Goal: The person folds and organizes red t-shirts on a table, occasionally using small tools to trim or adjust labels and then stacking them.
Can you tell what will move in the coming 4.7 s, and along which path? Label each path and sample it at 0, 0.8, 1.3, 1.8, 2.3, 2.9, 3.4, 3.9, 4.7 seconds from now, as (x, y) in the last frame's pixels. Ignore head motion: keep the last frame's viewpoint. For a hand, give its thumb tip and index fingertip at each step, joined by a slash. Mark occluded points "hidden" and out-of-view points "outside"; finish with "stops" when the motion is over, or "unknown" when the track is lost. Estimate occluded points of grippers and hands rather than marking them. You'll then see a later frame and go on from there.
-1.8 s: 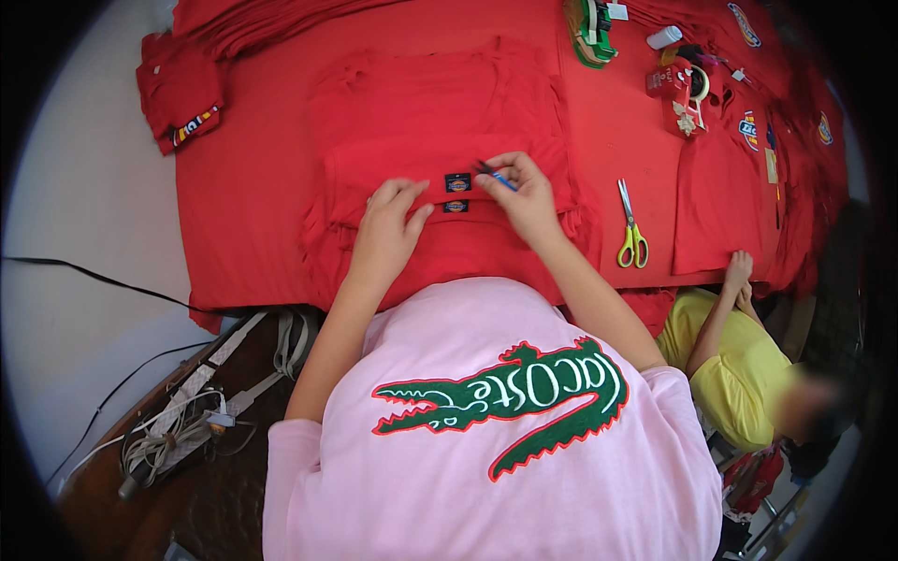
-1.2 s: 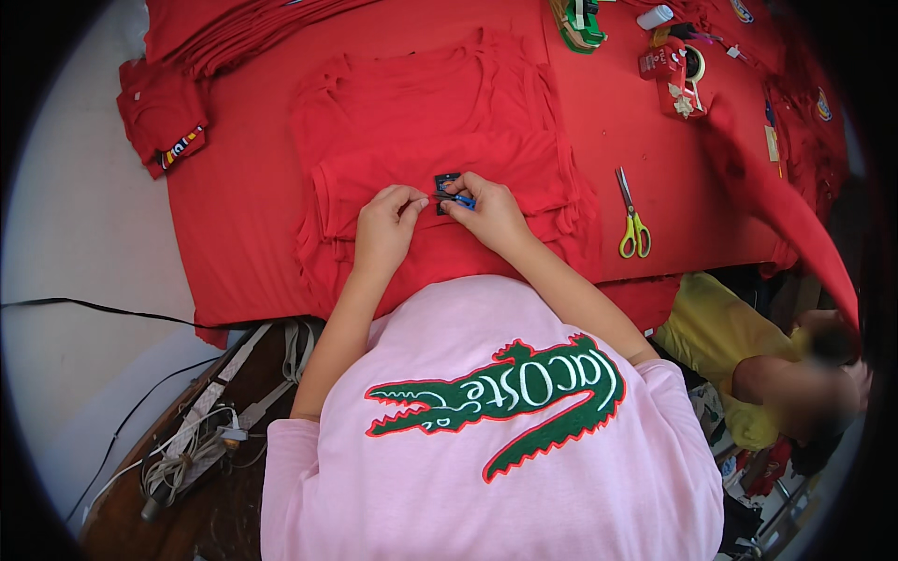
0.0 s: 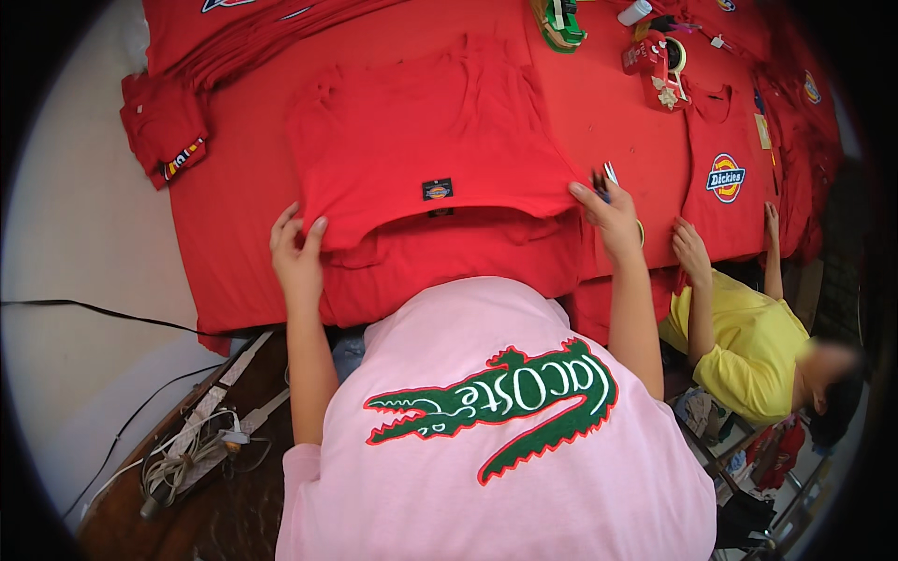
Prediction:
blue thread snips: (606, 181) (544, 188) (506, 194) (518, 178) (507, 158) (529, 93) (581, 134) (569, 234) (497, 185)
red t-shirt: (418, 105) (418, 105) (418, 105) (418, 105) (418, 105) (421, 121) (434, 139) (433, 222) (440, 175)
left hand: (320, 220)/(313, 227) (421, 153)/(412, 120) (375, 211)/(350, 178) (359, 177)/(345, 184) (240, 150)/(243, 145) (301, 132)/(289, 133) (290, 221)/(288, 212) (347, 285)/(349, 277) (444, 198)/(444, 177)
right hand: (574, 187)/(577, 197) (511, 124)/(490, 89) (514, 177)/(492, 145) (523, 168)/(508, 150) (519, 152)/(504, 138) (520, 90)/(521, 75) (555, 142)/(557, 140) (556, 236)/(549, 234) (492, 190)/(490, 175)

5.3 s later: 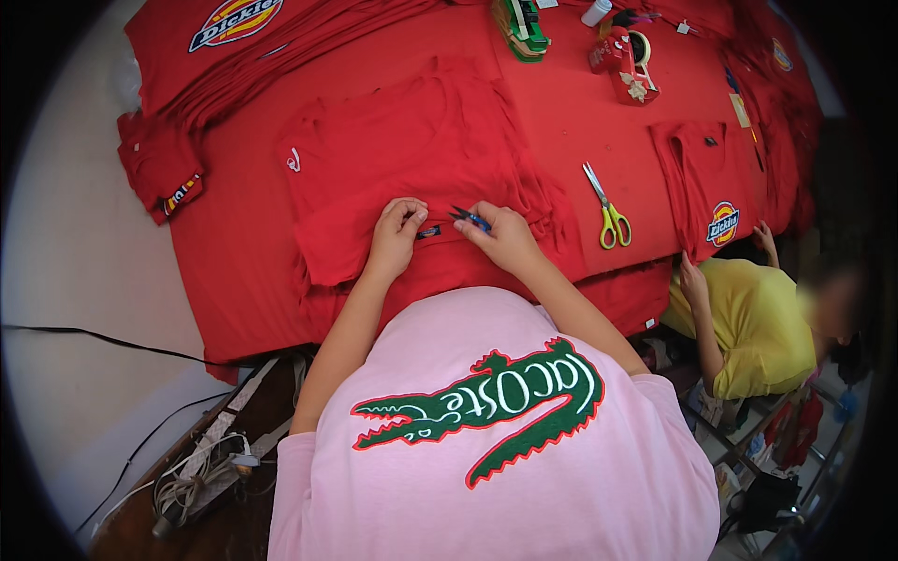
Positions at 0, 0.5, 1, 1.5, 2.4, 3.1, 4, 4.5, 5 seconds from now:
blue thread snips: (471, 219) (474, 215) (466, 218) (460, 218) (526, 134) (493, 81) (507, 81) stops
red t-shirt: (425, 195) (424, 199) (427, 192) (420, 194) (404, 193) stops
red t-shirt with white tag: (401, 143) (401, 143) (401, 143) (401, 143) (401, 143) (403, 159) (402, 165) (404, 164) (392, 151)
left hand: (422, 209)/(425, 210) (414, 223)/(414, 214) (430, 206)/(427, 203) (433, 209)/(432, 209) (339, 231)/(335, 221) (299, 149)/(291, 138) (292, 141)/(288, 145) (293, 142)/(288, 145) (278, 144)/(271, 143)
right hand: (461, 223)/(471, 222) (462, 222)/(479, 225) (456, 224)/(474, 224) (452, 221)/(467, 222) (525, 121)/(511, 116) (479, 92)/(479, 84) (490, 78)/(497, 78) (489, 81)/(496, 78) (486, 88)/(489, 77)

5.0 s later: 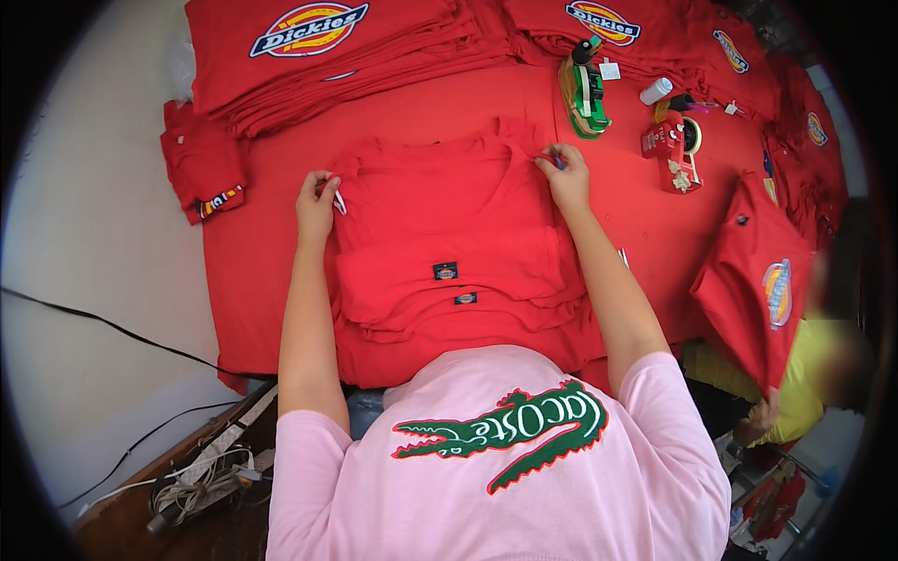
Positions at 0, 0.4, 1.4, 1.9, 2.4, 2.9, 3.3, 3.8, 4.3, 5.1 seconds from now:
blue thread snips: (558, 160) (578, 333) (580, 253) (526, 220) (470, 188) (479, 191) (430, 217) (436, 251) (440, 277) (452, 247)
red t-shirt with white tag: (443, 208) (450, 294) (454, 273) (455, 283) stops
red t-shirt: hidden (450, 205) (450, 205) (450, 205) (450, 205) (442, 204) (430, 205) (422, 258) (423, 278) (428, 266)
left hand: (332, 175)/(325, 172) (349, 356)/(345, 352) (373, 271)/(375, 253) (428, 233)/(405, 217) (420, 212)/(413, 207) (420, 204)/(414, 192) (399, 222)/(395, 213) (395, 268)/(393, 262) (408, 282)/(404, 274) (407, 270)/(401, 261)
right hand: (543, 160)/(548, 150) (571, 320)/(574, 313) (577, 256)/(565, 232) (528, 226)/(514, 209) (464, 195)/(470, 180) (457, 194)/(464, 184) (413, 226)/(419, 227) (421, 265)/(435, 250) (423, 287)/(441, 279) (440, 249)/(451, 250)

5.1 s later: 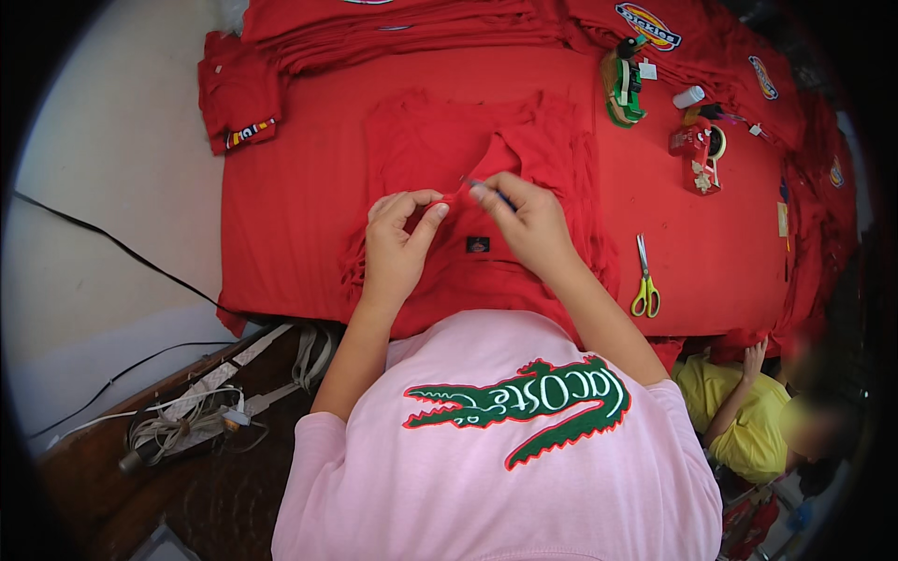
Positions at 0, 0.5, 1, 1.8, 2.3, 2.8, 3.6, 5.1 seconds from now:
blue thread snips: (490, 192) (544, 146) (596, 278) (598, 279) (590, 230) (466, 242) (567, 206) (593, 290)
red t-shirt: (467, 203) (479, 185) (473, 242) (475, 235) (475, 222) (469, 223) (472, 224) hidden
red t-shirt: hidden hidden (482, 163) (482, 163) (482, 163) (482, 163) (482, 163) (480, 253)
left hand: (442, 208)/(436, 200) (405, 226)/(418, 210) (379, 294)/(385, 293) (376, 306)/(378, 300) (446, 251)/(450, 239) (441, 237)/(437, 233) (268, 185)/(248, 183) (380, 307)/(377, 300)
right hand: (479, 191)/(487, 196) (513, 156)/(522, 148) (591, 282)/(585, 275) (583, 280)/(578, 268) (571, 233)/(574, 216) (462, 251)/(472, 247) (567, 176)/(547, 182) (585, 292)/(580, 286)

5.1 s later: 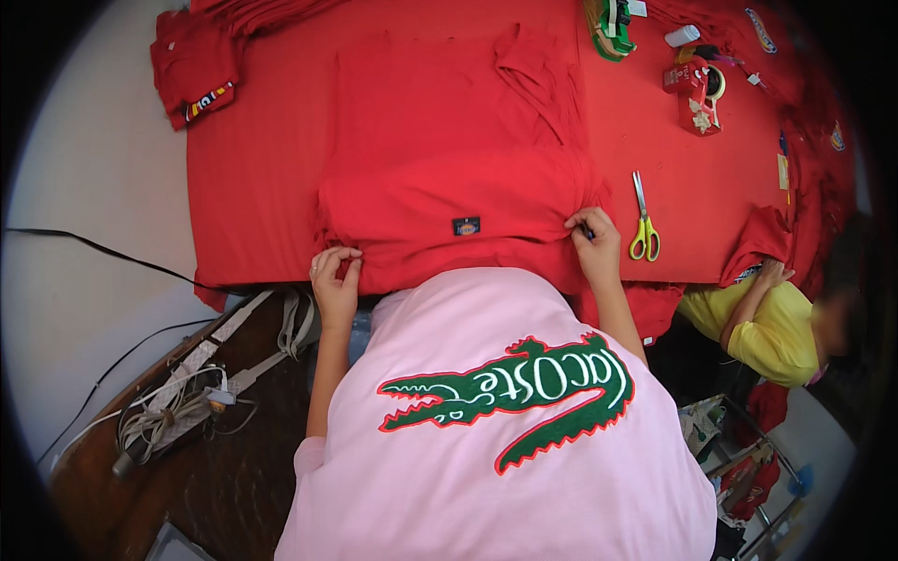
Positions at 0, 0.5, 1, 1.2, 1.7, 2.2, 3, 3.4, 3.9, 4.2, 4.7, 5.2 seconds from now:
blue thread snips: (586, 230) (597, 227) (613, 215) (613, 218) (596, 109) (584, 71) (630, 136) (606, 191) (609, 189) (620, 182) (566, 77) (574, 78)
red t-shirt: (460, 196) (456, 187) (450, 174) (454, 173) (457, 172) (457, 172) (457, 172) hidden hidden hidden hidden hidden
red t-shirt: (452, 101) (452, 101) (452, 101) (452, 101) (452, 101) (460, 111) (462, 114) (461, 165) (459, 162) stops
red t-shirt: hidden hidden hidden hidden hidden hidden (454, 91) (454, 91) (454, 91) (454, 91) (458, 109) (458, 120)
left hand: (357, 263)/(353, 256) (335, 266)/(329, 267) (328, 253)/(321, 255) (330, 249)/(324, 249) (324, 121)/(328, 114) (361, 59)/(354, 46) (316, 140)/(314, 137) (345, 225)/(350, 223) (345, 227)/(350, 224) (318, 204)/(325, 201) (370, 79)/(362, 67) (357, 73)/(348, 79)
right hand: (578, 233)/(572, 227) (582, 226)/(578, 219) (592, 217)/(593, 210) (590, 219)/(590, 212) (567, 101)/(573, 91) (574, 64)/(574, 61) (607, 136)/(603, 133) (589, 198)/(583, 190) (593, 196)/(585, 188) (603, 182)/(600, 174) (551, 71)/(557, 66) (556, 69)/(561, 70)

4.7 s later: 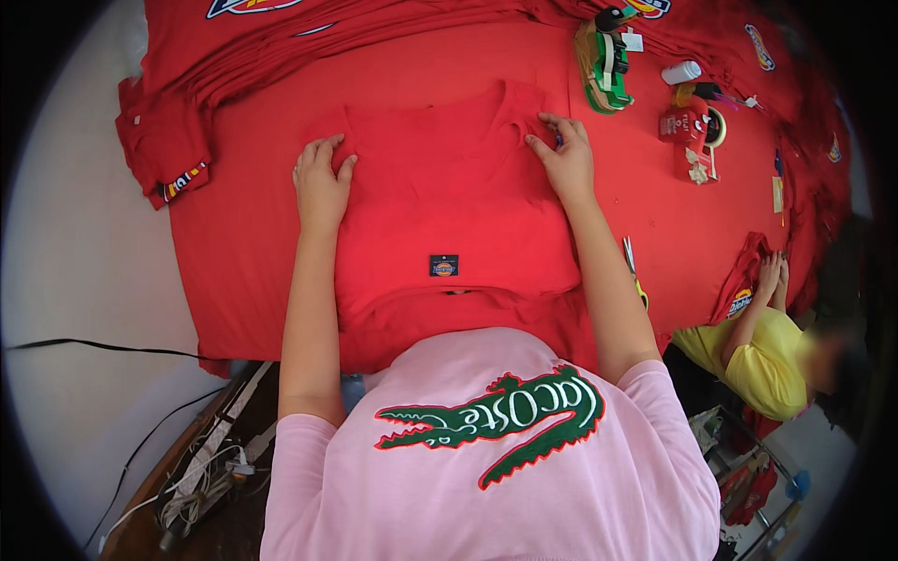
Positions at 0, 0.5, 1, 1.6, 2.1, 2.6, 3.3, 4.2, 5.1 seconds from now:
blue thread snips: (557, 136) (565, 137) (575, 144) (597, 297) (598, 284) (639, 194) (566, 114) (639, 177) (586, 269)
red t-shirt: (443, 171) (444, 182) (440, 170) (452, 254) (457, 241) (443, 199) (452, 209) (452, 209) hidden
red t-shirt: hidden (431, 122) (431, 122) (431, 122) (431, 122) (431, 122) (436, 159) (443, 179) (437, 231)
left hand: (348, 154)/(338, 139) (334, 147)/(325, 153) (335, 165)/(324, 167) (341, 330)/(344, 327) (344, 319)/(348, 316) (291, 225)/(296, 220) (331, 137)/(301, 132) (274, 199)/(267, 196) outside
right hand: (541, 130)/(547, 124) (546, 127)/(552, 127) (554, 146)/(557, 138) (574, 299)/(578, 296) (575, 284)/(575, 279) (621, 186)/(612, 180) (542, 102)/(550, 110) (619, 162)/(618, 162) (575, 273)/(568, 269)

